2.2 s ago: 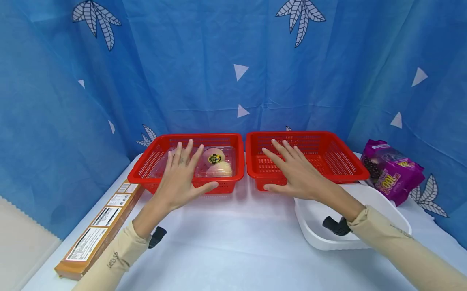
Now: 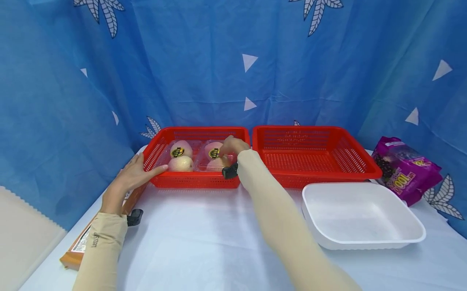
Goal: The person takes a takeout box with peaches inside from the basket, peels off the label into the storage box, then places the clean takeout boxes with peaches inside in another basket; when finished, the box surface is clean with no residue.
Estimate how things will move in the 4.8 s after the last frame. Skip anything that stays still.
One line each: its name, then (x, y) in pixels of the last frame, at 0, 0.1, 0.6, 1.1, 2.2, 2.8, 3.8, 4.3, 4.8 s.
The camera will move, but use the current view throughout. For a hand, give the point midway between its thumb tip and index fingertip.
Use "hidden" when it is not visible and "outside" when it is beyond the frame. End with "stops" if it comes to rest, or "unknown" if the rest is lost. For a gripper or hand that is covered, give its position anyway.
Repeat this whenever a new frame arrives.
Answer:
clear plastic box of peaches: (215, 157) (215, 157) (214, 156) (221, 154) (230, 137) (247, 189) (253, 219) stops
round black and yellow label: (215, 153) (215, 153) (211, 151) (214, 150) (225, 132) (247, 192) (258, 216) (257, 210) (257, 210)
left hand: (152, 159) (152, 159) (152, 159) (152, 160) (152, 159) (152, 159) (152, 160) (151, 160) (216, 186)
right hand: (225, 150) (226, 149) (225, 149) (226, 146) (244, 121) (253, 166) (251, 194) (252, 195) (255, 200)

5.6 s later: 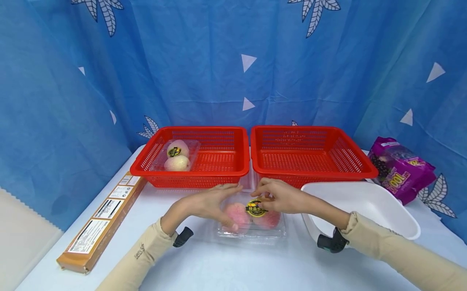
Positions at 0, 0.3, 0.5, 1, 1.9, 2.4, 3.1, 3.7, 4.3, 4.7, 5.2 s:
round black and yellow label: (255, 209) (255, 209) (256, 209) (256, 210) (258, 209) (265, 201) (290, 198) (311, 203) (320, 207) stops
right hand: (255, 205) (256, 206) (256, 207) (257, 208) (259, 206) (268, 199) (293, 196) (313, 199) (323, 205) (323, 207) (320, 210)

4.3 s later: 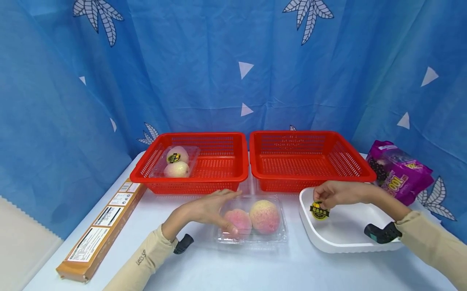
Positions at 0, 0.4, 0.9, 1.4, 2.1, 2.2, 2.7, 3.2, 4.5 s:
right hand: (322, 209) (321, 211) (319, 214) (317, 216) (318, 219) (318, 219) (319, 219) (329, 218) (323, 206)

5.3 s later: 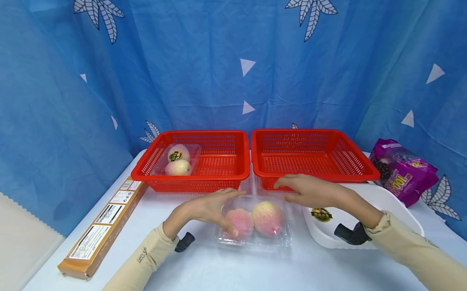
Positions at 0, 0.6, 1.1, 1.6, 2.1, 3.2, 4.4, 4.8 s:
clear plastic box of peaches: (254, 221) (254, 229) (254, 230) (255, 237) (258, 239) (290, 207) (319, 140) (319, 134)
left hand: (242, 214) (243, 220) (242, 219) (240, 216) (241, 212) (258, 179) (262, 165) unknown
right hand: (279, 198) (257, 207) (257, 213) (266, 219) (270, 223) (308, 195) (337, 132) (335, 125)

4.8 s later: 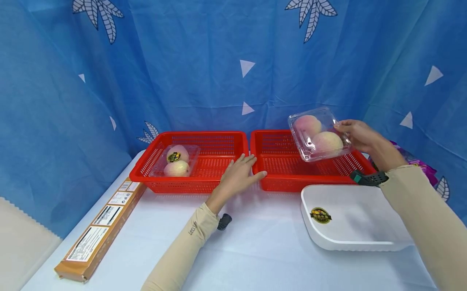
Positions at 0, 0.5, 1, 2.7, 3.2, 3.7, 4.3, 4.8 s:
clear plastic box of peaches: (319, 135) (320, 147) (321, 157) (318, 158) stops

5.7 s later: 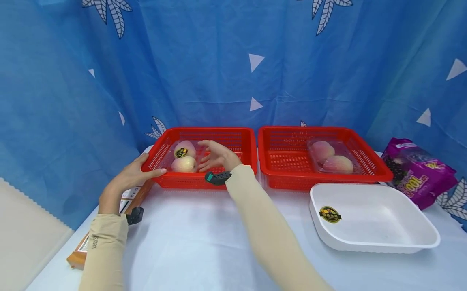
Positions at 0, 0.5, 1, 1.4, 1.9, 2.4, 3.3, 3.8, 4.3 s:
clear plastic box of peaches: (184, 157) (193, 157) (197, 156) (205, 152) (209, 138) (225, 148) (259, 219) (264, 222) (262, 217)
left hand: (153, 162) (154, 162) (154, 162) (154, 162) (153, 162) (154, 162) (154, 162) (155, 163) (196, 156)
right hand: (201, 146) (200, 147) (204, 153) (213, 146) (224, 126) (241, 134) (267, 193) stops

